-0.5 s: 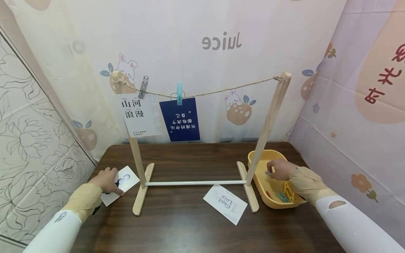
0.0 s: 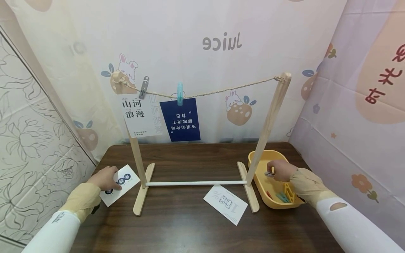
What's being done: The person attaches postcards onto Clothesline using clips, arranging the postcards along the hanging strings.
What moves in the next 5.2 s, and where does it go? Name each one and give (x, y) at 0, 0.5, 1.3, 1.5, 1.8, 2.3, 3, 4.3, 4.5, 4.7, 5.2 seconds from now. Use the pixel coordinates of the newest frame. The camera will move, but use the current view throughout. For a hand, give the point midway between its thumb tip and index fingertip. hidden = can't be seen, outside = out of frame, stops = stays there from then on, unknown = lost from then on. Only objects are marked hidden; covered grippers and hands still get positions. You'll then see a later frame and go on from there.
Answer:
white postcard with four blue circles: (120, 185) (119, 187) (116, 180) (117, 178) (117, 175) (118, 164) (110, 157) (116, 153) (121, 151) (125, 151) (136, 149)
gray clothespin: (270, 174) (270, 172) (269, 165) (269, 164) (269, 161) (270, 161) (273, 160) (274, 159) (272, 158) (272, 158) (264, 160)
left hand: (123, 182) (123, 181) (121, 175) (121, 173) (122, 170) (117, 162) (107, 158) (111, 155) (117, 152) (121, 152) (133, 151)
right hand: (279, 178) (282, 176) (280, 169) (279, 167) (279, 162) (279, 163) (281, 160) (283, 160) (282, 159) (281, 159) (274, 161)

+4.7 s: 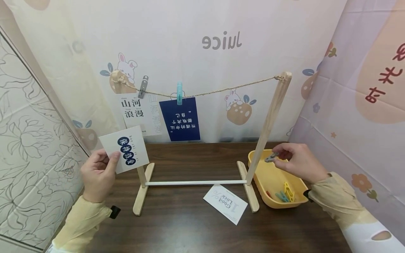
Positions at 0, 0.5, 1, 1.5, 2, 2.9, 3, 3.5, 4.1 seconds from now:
white postcard with four blue circles: (125, 150) (136, 149) (145, 145) (156, 140) (169, 138) (190, 132) (191, 132) (200, 128) (209, 125)
gray clothespin: (272, 157) (264, 160) (259, 159) (257, 154) (255, 148) (254, 137) (254, 135) (253, 127) (252, 113)
left hand: (120, 152) (132, 151) (143, 146) (154, 142) (167, 139) (188, 133) (189, 132) (197, 129) (207, 125)
right hand: (282, 159) (274, 160) (268, 159) (266, 155) (265, 150) (267, 138) (267, 137) (266, 129) (268, 115)

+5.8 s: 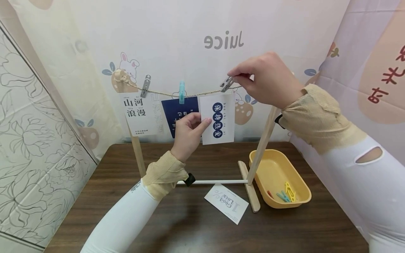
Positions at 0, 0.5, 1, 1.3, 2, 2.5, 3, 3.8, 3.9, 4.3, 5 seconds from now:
gray clothespin: (227, 84) (225, 90) stops
left hand: (216, 119) (216, 119) (216, 119) (216, 120) (212, 122) (207, 125) (209, 135) (213, 149) (214, 150) (216, 156) (219, 166)
right hand: (238, 75) (235, 80) (233, 85) (233, 85) (236, 81) (246, 84) (250, 99) (255, 121) (255, 124) (258, 133) (261, 145)

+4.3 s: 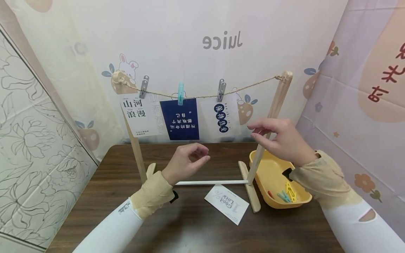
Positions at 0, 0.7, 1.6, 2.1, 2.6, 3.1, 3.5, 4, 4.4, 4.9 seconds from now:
left hand: (215, 157) (218, 166) (223, 180) (226, 190) (228, 198) (231, 204) (231, 208) (226, 211) (224, 210) (225, 207)
right hand: (257, 133) (260, 145) (269, 161) (275, 169) (277, 176) (279, 182) (279, 190) (279, 194) (278, 193) (277, 190)

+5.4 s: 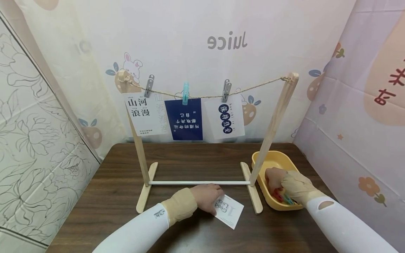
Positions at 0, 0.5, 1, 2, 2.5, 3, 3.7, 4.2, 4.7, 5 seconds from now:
white Good Luck postcard: (222, 209) (220, 210) (218, 211) (216, 209) (216, 203) (223, 196) (229, 181) (233, 173) (238, 159) (241, 152)
red clothespin: (278, 195) (279, 193) (280, 190) (277, 177) (279, 171) (281, 164) (283, 153) (283, 145) (286, 138) (289, 132)
left hand: (226, 207) (225, 210) (224, 211) (220, 202) (221, 199) (225, 194) (230, 180) (232, 173) (235, 162) (237, 155)
right hand: (279, 191) (278, 190) (281, 185) (282, 176) (283, 170) (285, 163) (288, 152) (289, 144) (294, 137) (297, 132)

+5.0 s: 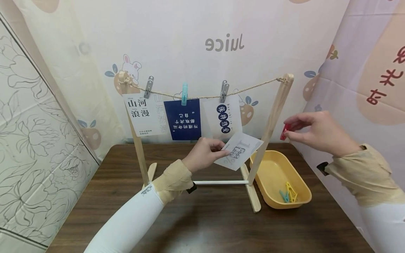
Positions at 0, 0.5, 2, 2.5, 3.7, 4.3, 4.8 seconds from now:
white Good Luck postcard: (239, 151) (242, 140) (251, 120) (256, 120) (256, 115) (256, 115) hidden
red clothespin: (285, 131) (286, 125) (280, 92) (272, 83) (261, 84) (261, 86) hidden
left hand: (235, 154) (239, 145) (250, 125) (254, 124) (254, 120) (253, 120) unknown
right hand: (293, 131) (295, 125) (294, 90) (285, 78) (272, 74) (271, 76) unknown

